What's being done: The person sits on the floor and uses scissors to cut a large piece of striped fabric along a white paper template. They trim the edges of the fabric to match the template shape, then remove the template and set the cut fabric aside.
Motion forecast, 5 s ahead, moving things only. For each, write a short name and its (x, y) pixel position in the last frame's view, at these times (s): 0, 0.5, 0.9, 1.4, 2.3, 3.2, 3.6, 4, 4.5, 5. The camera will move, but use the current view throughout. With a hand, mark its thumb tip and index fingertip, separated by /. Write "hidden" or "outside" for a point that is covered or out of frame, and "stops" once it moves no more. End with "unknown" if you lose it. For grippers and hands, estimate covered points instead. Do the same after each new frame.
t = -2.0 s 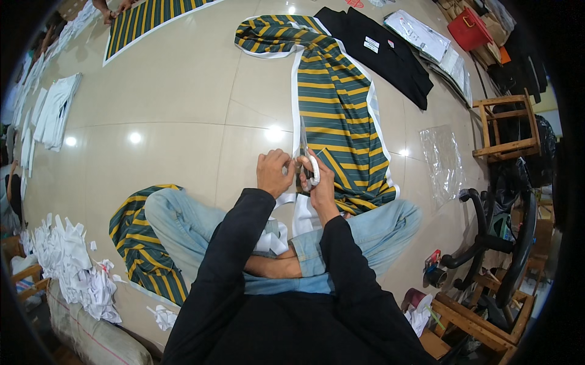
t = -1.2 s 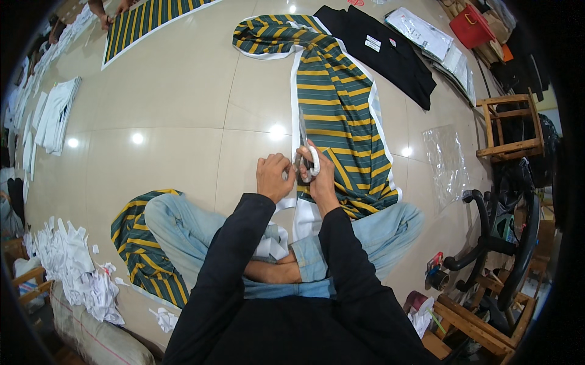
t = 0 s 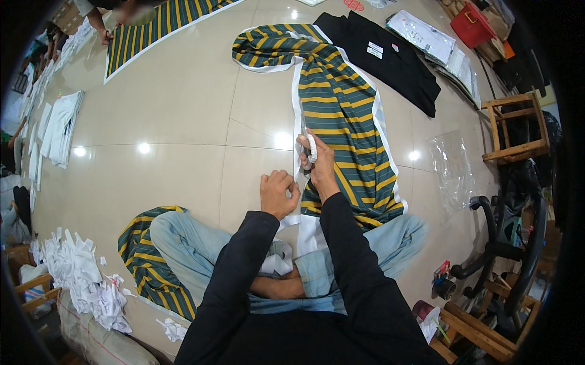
white-handled scissors: (307, 137) (307, 137) (306, 128) (304, 124) (316, 131) (328, 120) (402, 175) (389, 169) (369, 87) (358, 158)
green and yellow striped fabric: (338, 126) (338, 125) (339, 123) (338, 122) (342, 117) (303, 113) (346, 150) (325, 137) (317, 114) (337, 108)
long white edge strip: (292, 217) (292, 218) (293, 218) (293, 218) (295, 218) (279, 205) (302, 225) (295, 209) stops
left hand: (295, 187)/(292, 188) (295, 187)/(291, 189) (295, 188)/(291, 190) (296, 189)/(291, 191) (298, 188)/(293, 192) (286, 155)/(273, 129) (315, 197)/(320, 179) (286, 169)/(265, 146) (273, 38)/(264, 26) (296, 182)/(290, 173)
right hand: (303, 138)/(305, 130) (301, 138)/(305, 129) (303, 128)/(305, 122) (298, 125)/(300, 116) (311, 137)/(319, 124) (328, 139)/(337, 118) (390, 187)/(405, 174) (379, 183)/(391, 172) (363, 102)/(375, 87) (348, 172)/(361, 158)

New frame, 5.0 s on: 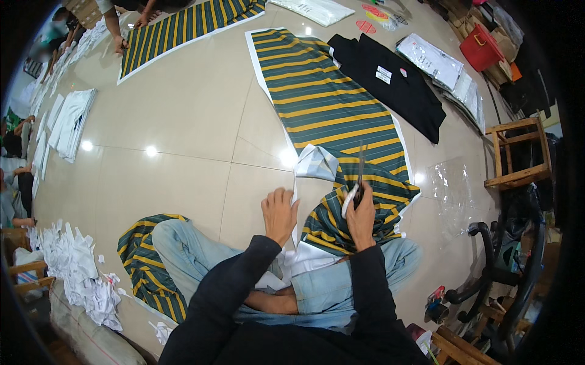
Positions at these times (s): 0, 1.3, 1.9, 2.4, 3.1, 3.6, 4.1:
white-handled scissors: (359, 182) (352, 129) (338, 211) (348, 216) (316, 257) (309, 233) (308, 234)
green and yellow striped fabric: (343, 132) (326, 130) (327, 165) stops
long white edge strip: (295, 228) (295, 228) (297, 216) (295, 237) stops
left hand: (298, 202)/(292, 193) (292, 108)/(282, 91) (296, 237)/(289, 232) (286, 251)/(282, 249) (286, 255)/(283, 251) stops
right hand: (348, 196)/(362, 183) (347, 141)/(357, 127) (330, 227)/(342, 207) (335, 231)/(351, 210) (317, 267)/(317, 249) (309, 244)/(310, 227) (307, 244)/(309, 228)

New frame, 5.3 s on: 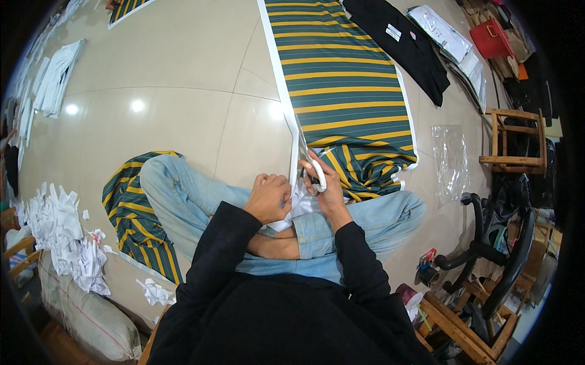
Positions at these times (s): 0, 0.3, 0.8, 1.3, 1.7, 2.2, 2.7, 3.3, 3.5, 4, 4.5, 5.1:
white-handled scissors: (309, 159) (308, 158) (308, 148) (305, 141) (301, 140) (300, 123) (299, 122) (298, 114) (297, 102) (295, 101) (291, 84) (287, 70)
green and yellow striped fabric: (346, 99) (346, 99) (345, 98) (343, 93) (343, 92) (340, 85) (342, 80) (342, 78) (342, 75) (341, 71) (341, 68) (341, 64)
long white edge strip: (293, 173) (293, 174) (293, 172) (292, 170) (291, 169) (291, 167) (290, 166) (290, 166) (290, 164) (291, 166) (290, 165) (290, 162)
right hand: (306, 165)/(307, 152) (305, 165)/(307, 152) (309, 155)/(308, 143) (301, 146)/(303, 134) (297, 148)/(301, 135) (299, 127)/(300, 117) (294, 127)/(298, 116) (295, 120)/(296, 110) (293, 106)/(295, 98) (291, 105)/(292, 97) (285, 87)/(290, 80) (283, 71)/(285, 67)

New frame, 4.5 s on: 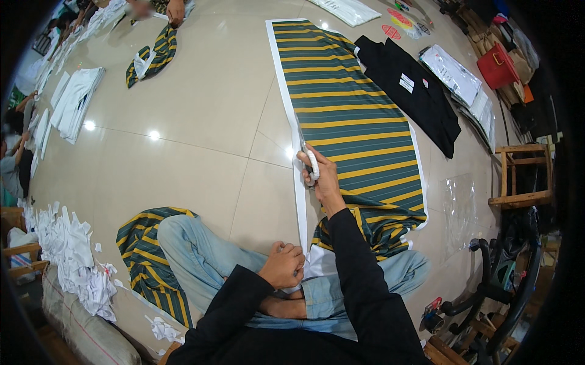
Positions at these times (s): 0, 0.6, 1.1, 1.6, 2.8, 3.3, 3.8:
white-handled scissors: (306, 150) (303, 134) (302, 123) (300, 115) (366, 171) (360, 208) (315, 187)
green and yellow striped fabric: (356, 144) (356, 143) (357, 142) (356, 140) (352, 158) stops
long white edge strip: (303, 226) (302, 223) (303, 222) (304, 219) (263, 241) (236, 218) (239, 218)
left hand: (301, 270)/(297, 268) (300, 271)/(297, 269) (301, 272)/(298, 269) (300, 272)/(299, 268) (225, 238)/(236, 232) (299, 204)/(291, 180) (291, 197)/(287, 197)
right hand: (300, 155)/(305, 144) (299, 137)/(301, 130) (302, 122)/(300, 119) (295, 116)/(298, 111) (363, 190)/(372, 168) (348, 224)/(364, 203) (316, 195)/(316, 181)

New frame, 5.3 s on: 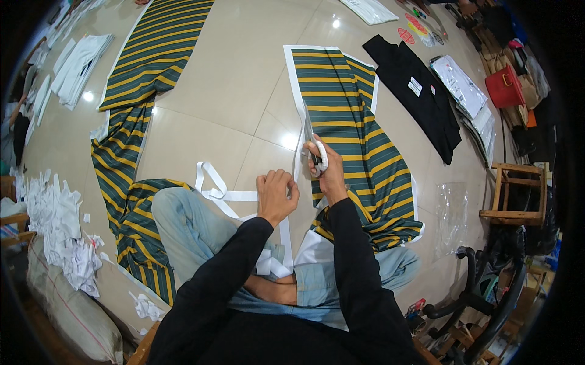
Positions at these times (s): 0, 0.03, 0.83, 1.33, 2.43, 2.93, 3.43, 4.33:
white-handled scissors: (314, 141) (314, 140) (313, 134) (309, 121) (309, 108) (358, 186) (357, 151) (341, 182)
green and yellow striped fabric: (355, 149) (355, 149) (355, 149) (355, 149) (355, 149) (368, 168) (375, 172) (359, 165)
long white edge strip: (238, 196) (238, 196) (237, 195) (237, 195) (237, 197) (235, 198) (225, 200) (227, 200)
left hand: (293, 187)/(291, 185) (293, 187)/(291, 186) (293, 191)/(291, 189) (294, 193)/(291, 191) (295, 194)/(292, 192) (281, 226)/(278, 222) (298, 155)/(284, 132) (292, 182)/(288, 179)
right hand: (311, 146)/(312, 136) (310, 144)/(312, 135) (310, 136)/(311, 127) (304, 124)/(308, 115) (306, 111)/(309, 103) (351, 207)/(363, 189) (351, 168)/(365, 149) (335, 200)/(345, 177)

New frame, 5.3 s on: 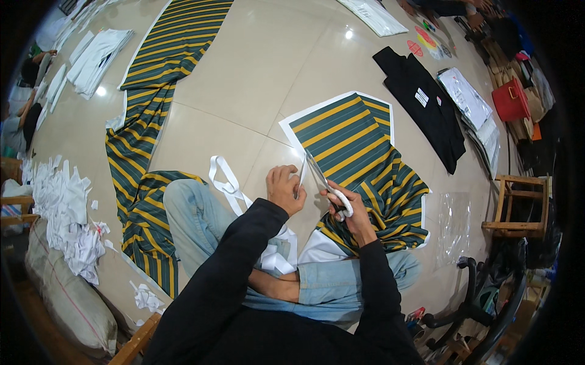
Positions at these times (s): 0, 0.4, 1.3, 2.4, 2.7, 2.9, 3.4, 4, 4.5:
white-handled scissors: (328, 187) (321, 172) (318, 166) (307, 150) (306, 149) (305, 148) (349, 201) (360, 199) (380, 206)
long white edge strip: (238, 194) (237, 193) (237, 194) (236, 194) (236, 193) (237, 193) (274, 208) (162, 279) (152, 317)
left hand: (300, 189)/(296, 188) (300, 190)/(296, 189) (301, 192)/(297, 190) (302, 195)/(298, 194) (303, 195)/(299, 194) (303, 197)/(299, 195) (281, 216)/(266, 183) (133, 275)/(147, 274) (203, 266)/(185, 242)
right hand: (331, 194)/(328, 180) (322, 180)/(320, 167) (319, 172)/(317, 161) (308, 156)/(308, 145) (306, 155)/(306, 144) (304, 155)/(304, 143) (351, 212)/(352, 194) (361, 209)/(358, 194) (369, 212)/(381, 196)

